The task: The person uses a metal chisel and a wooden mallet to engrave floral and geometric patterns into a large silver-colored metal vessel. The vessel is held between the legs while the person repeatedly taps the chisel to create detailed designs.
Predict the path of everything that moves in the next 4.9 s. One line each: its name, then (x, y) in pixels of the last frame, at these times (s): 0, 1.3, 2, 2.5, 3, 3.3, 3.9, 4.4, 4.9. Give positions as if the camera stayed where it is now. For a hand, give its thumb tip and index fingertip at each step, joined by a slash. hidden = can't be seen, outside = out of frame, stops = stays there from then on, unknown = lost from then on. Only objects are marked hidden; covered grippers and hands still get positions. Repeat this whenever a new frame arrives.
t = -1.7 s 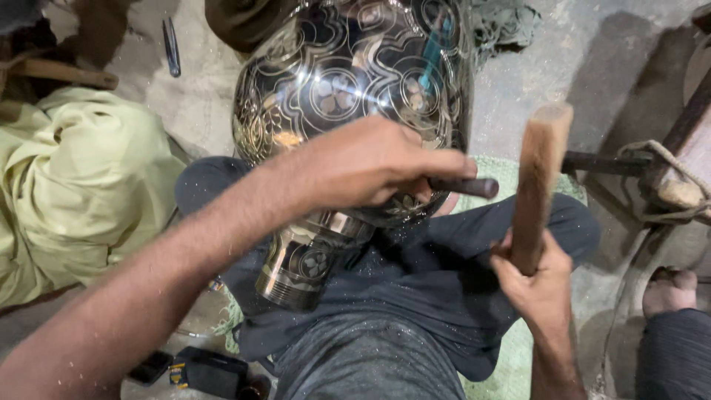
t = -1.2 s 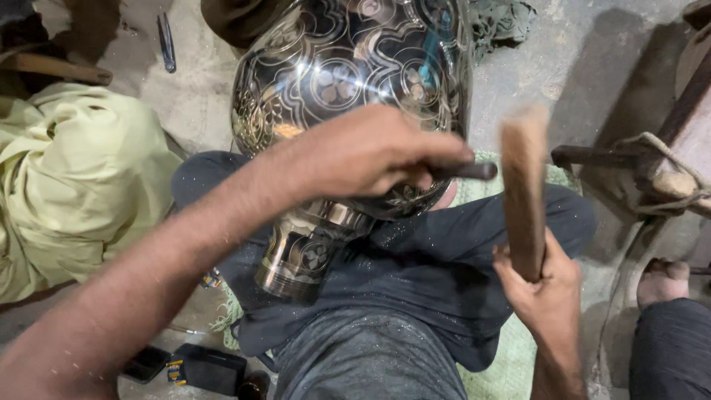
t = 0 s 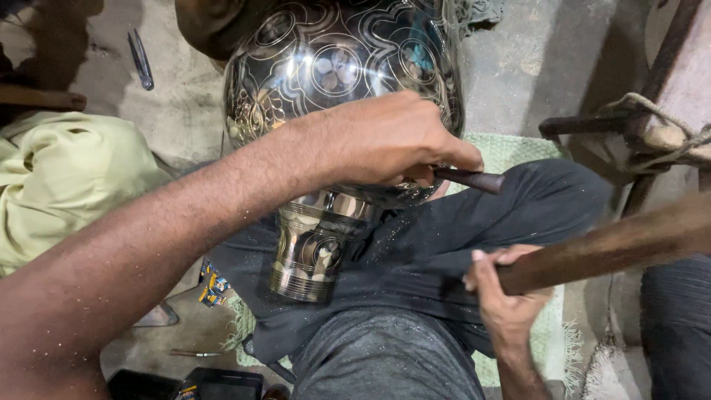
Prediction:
metal chisel: (453, 176) (449, 187) (447, 189) (441, 192) (443, 191) (439, 193) (438, 197) stops
flat wooden mallet stick: (605, 247) (571, 219) (539, 213) (488, 192) (589, 245) (523, 223) (588, 268) (538, 226) (535, 241)
left hand: (440, 178)/(474, 168) (429, 186)/(468, 180) (430, 186)/(461, 184) (428, 185)/(461, 190) (426, 190)/(468, 190) (421, 187)/(464, 193) (419, 201)/(463, 193) (413, 199)/(456, 199) (410, 197)/(450, 199)
right hand: (480, 255)/(495, 254) (477, 246)/(495, 246) (485, 246)/(500, 246) (455, 250)/(471, 247) (462, 254)/(478, 258) (447, 258)/(459, 260) (456, 253)/(467, 261) (458, 253)/(470, 260) (463, 257)/(479, 263)

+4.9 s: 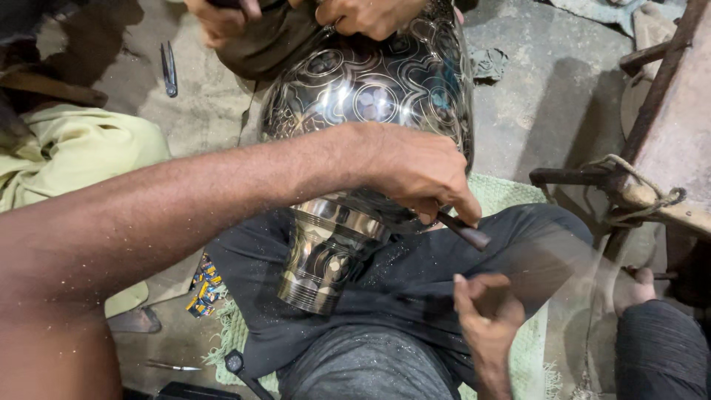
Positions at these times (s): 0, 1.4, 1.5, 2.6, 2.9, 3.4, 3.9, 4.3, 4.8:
flat wooden mallet stick: (533, 272) (514, 252) (505, 243) (549, 293) (506, 269) (561, 330) (469, 255) (541, 269) (520, 252)
left hand: (431, 219)/(468, 224) (438, 215)/(467, 225) (437, 216)/(469, 226) (432, 227)/(457, 227) (432, 225)/(454, 230) (431, 228)/(451, 230) (433, 221)/(465, 224) (437, 216)/(457, 217) (433, 217)/(458, 219)
right hand: (466, 284)/(481, 290) (443, 273)/(456, 282) (439, 277)/(453, 282) (455, 279)/(465, 293) (456, 282)/(467, 297) (461, 283)/(470, 296) (439, 280)/(450, 289) (452, 273)/(464, 278) (446, 274)/(457, 281)

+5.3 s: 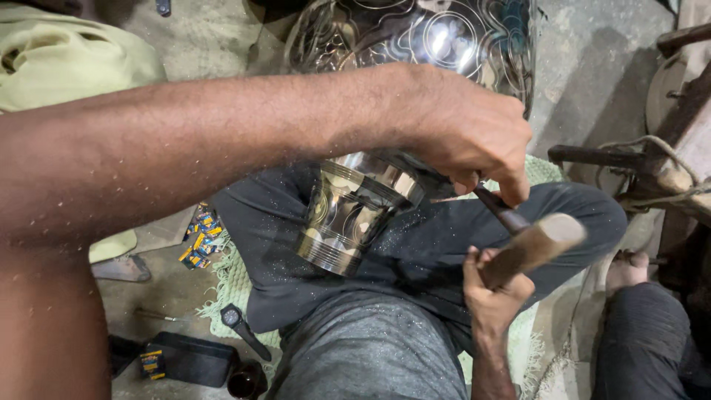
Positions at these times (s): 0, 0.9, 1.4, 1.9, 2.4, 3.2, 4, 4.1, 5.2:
metal chisel: (489, 200) (496, 193) (439, 85) (460, 104) (450, 97) (417, 123) (423, 118) (422, 116) (411, 114)
flat wooden mallet stick: (528, 250) (532, 245) (565, 213) (548, 179) (557, 114) (533, 139) (410, 157) (450, 152) (382, 165)
left hand: (469, 190)/(497, 194) (485, 178)/(515, 193) (456, 112)/(462, 69) (453, 122)/(475, 77) (448, 119)/(460, 79) (433, 128)/(420, 102) (438, 149)/(436, 113) (440, 148)/(435, 109) (416, 149)/(418, 117)
right hand: (475, 253)/(481, 267) (490, 279)/(500, 282) (507, 267)/(523, 257) (577, 242)/(601, 226) (602, 195)/(625, 169) (593, 198)/(611, 169) (581, 199)/(596, 171) (578, 202)/(592, 171) (581, 190)/(599, 164)

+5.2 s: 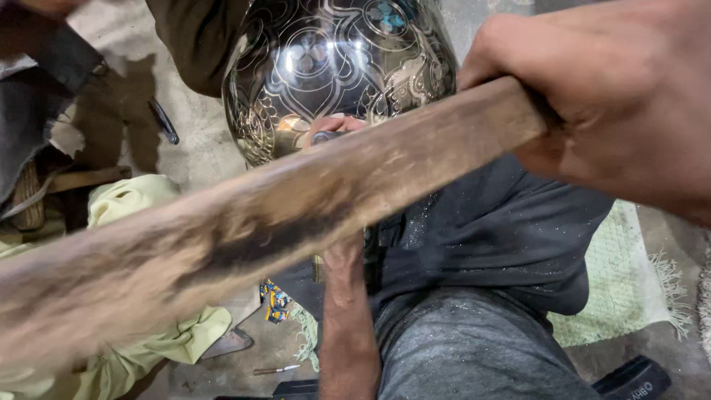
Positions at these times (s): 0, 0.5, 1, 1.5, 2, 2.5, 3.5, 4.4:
metal chisel: (328, 136) (324, 146) (321, 156) (275, 157) (221, 157) (374, 56) (404, 57) (400, 76)
flat wooden mallet stick: (289, 211) (283, 189) (311, 211) (337, 186) (427, 94) (582, 93) outside (471, 13)
left hand: (353, 160)/(336, 133) (358, 156)/(331, 140) (354, 169)/(325, 140) (361, 163)/(334, 137) (260, 139)/(243, 131) (376, 91)/(366, 32) (398, 96)/(392, 39) (384, 113)/(388, 56)
right hand: (504, 119)/(494, 89) (497, 111)/(492, 93) (455, 121)/(462, 86) (416, 101)/(436, 67) (546, 109)/(552, 79) (581, 165)/(586, 142) (615, 21)/outside (565, 15)/outside

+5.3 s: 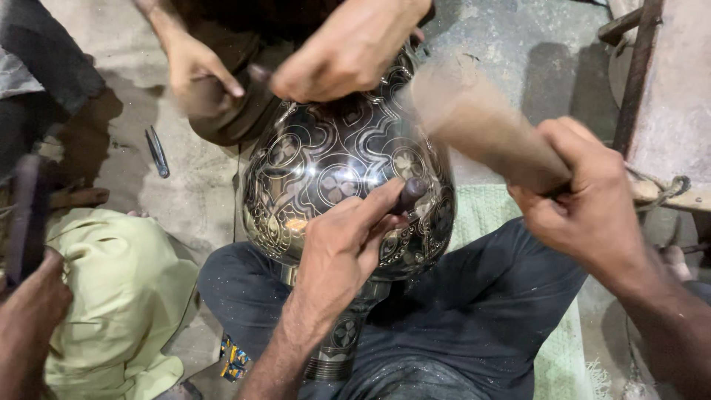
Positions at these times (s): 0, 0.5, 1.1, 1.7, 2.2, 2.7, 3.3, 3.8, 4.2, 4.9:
flat wooden mallet stick: (494, 133) (490, 159) (513, 158) (516, 127) (469, 154) (473, 163) (504, 159) (611, 145) (510, 162) (450, 174)
left hand: (383, 228)/(398, 187) (398, 220)/(411, 182) (404, 219)/(417, 179) (388, 217)/(406, 177) (387, 226)/(415, 173) (384, 217)/(416, 175) (383, 207)/(411, 170) (395, 209)/(405, 168) (388, 221)/(396, 177) (380, 225)/(392, 185)
right hand: (524, 171)/(527, 159) (563, 198)/(561, 167) (583, 214)/(578, 180) (547, 188)/(554, 166) (539, 185)/(541, 170) (539, 183)/(550, 168) (571, 210)/(573, 177) (571, 200)/(576, 175) (572, 229)/(572, 196) (542, 206)/(549, 177)

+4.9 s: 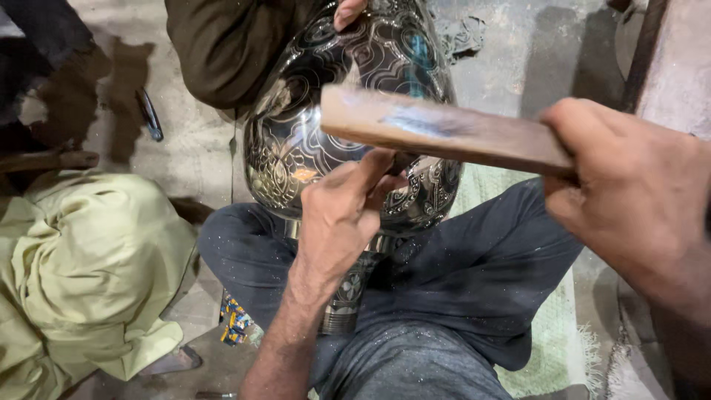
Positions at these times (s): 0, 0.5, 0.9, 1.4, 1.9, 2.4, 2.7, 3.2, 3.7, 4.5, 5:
metal chisel: (399, 163) (403, 165) (403, 169) (392, 166) (389, 161) (371, 184) (352, 183) hidden hidden hidden (316, 126)
flat wooden mallet stick: (450, 131) (454, 136) (461, 142) (489, 126) (476, 136) (487, 152) (401, 149) (335, 178) (373, 182) (365, 185) (598, 197)
left hand: (378, 185)/(391, 140) (376, 193)/(397, 145) (371, 197)/(400, 141) (373, 185)/(388, 143) (379, 178)/(388, 146) (381, 180)/(370, 158) (368, 181)/(356, 161) (351, 189)/(348, 187) (350, 197)/(347, 189) (350, 193)/(348, 209) (340, 158)/(325, 114)
right hand: (543, 161)/(551, 129) (531, 153)/(540, 136) (552, 155)/(556, 135) (567, 180)/(568, 142) (568, 168)/(580, 139) (534, 225)/(552, 176) (517, 214)/(532, 173) (510, 210)/(523, 178) (522, 190)/(524, 169) (504, 165)/(509, 153) (522, 227)/(540, 228)

